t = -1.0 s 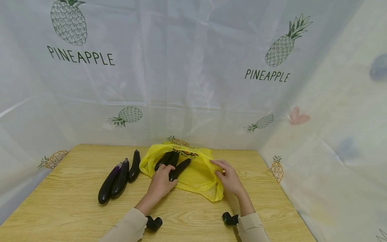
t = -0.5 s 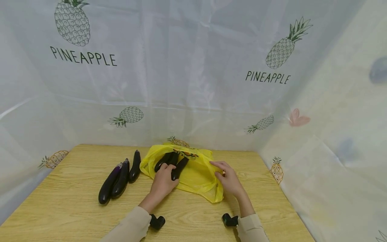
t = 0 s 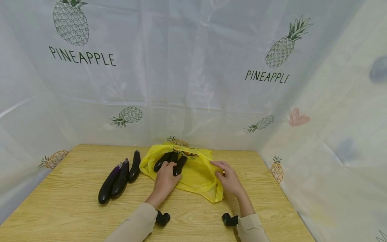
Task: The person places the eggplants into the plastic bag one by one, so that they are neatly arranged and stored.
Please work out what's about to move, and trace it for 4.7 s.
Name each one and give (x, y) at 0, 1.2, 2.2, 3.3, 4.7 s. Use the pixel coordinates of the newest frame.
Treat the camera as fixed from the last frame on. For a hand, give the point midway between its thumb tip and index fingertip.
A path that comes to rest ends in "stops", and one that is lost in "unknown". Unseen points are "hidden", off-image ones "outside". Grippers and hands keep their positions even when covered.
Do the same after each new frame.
left hand: (179, 172) (180, 170) (171, 166) (138, 159) (108, 179)

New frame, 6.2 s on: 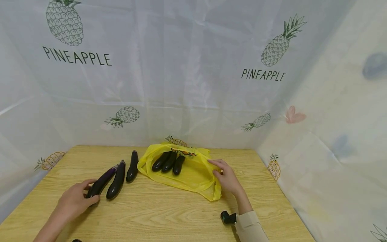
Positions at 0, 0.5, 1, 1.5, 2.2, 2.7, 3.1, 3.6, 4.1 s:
long eggplant with a bright purple neck: (101, 182) (97, 179) (108, 169) (132, 169) (162, 171) (177, 171) (184, 169) stops
left hand: (95, 191) (88, 187) (99, 178) (124, 177) (156, 179) (173, 178) (182, 175) (186, 171) (185, 176)

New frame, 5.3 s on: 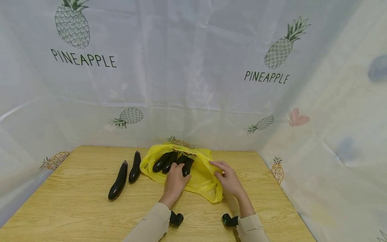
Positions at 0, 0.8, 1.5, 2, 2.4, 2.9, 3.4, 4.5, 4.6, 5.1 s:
left hand: (188, 172) (188, 172) (182, 169) (166, 164) (149, 165) (129, 172) (118, 180) (118, 185) (117, 185) (114, 185)

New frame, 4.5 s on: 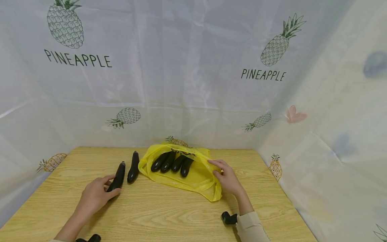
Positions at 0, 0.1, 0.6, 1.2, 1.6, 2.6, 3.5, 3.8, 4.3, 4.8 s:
dark purple eggplant: (118, 179) (118, 180) (116, 180) (116, 177) (125, 177) (158, 180) (189, 175) (193, 174) stops
left hand: (116, 185) (115, 186) (112, 186) (111, 183) (120, 183) (155, 189) (189, 180) (194, 179) stops

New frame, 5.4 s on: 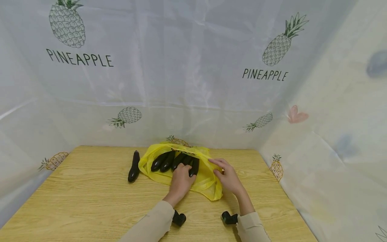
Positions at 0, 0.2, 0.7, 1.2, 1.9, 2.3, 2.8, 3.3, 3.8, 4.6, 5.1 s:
left hand: (194, 174) (194, 173) (194, 172) (194, 173) (185, 167) (168, 163) (144, 165) (135, 170) (133, 172) (127, 174) (124, 172)

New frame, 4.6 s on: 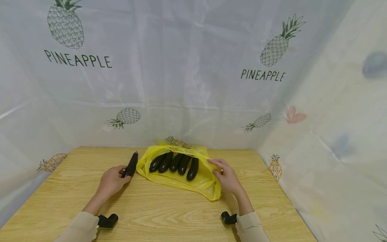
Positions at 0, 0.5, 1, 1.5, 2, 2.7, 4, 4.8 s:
dark purple eggplant: (131, 167) (128, 165) (132, 167) (152, 177) (179, 184) (194, 179) (198, 171) (199, 170)
left hand: (126, 175) (123, 173) (126, 177) (146, 188) (175, 195) (193, 187) (200, 179) (202, 176)

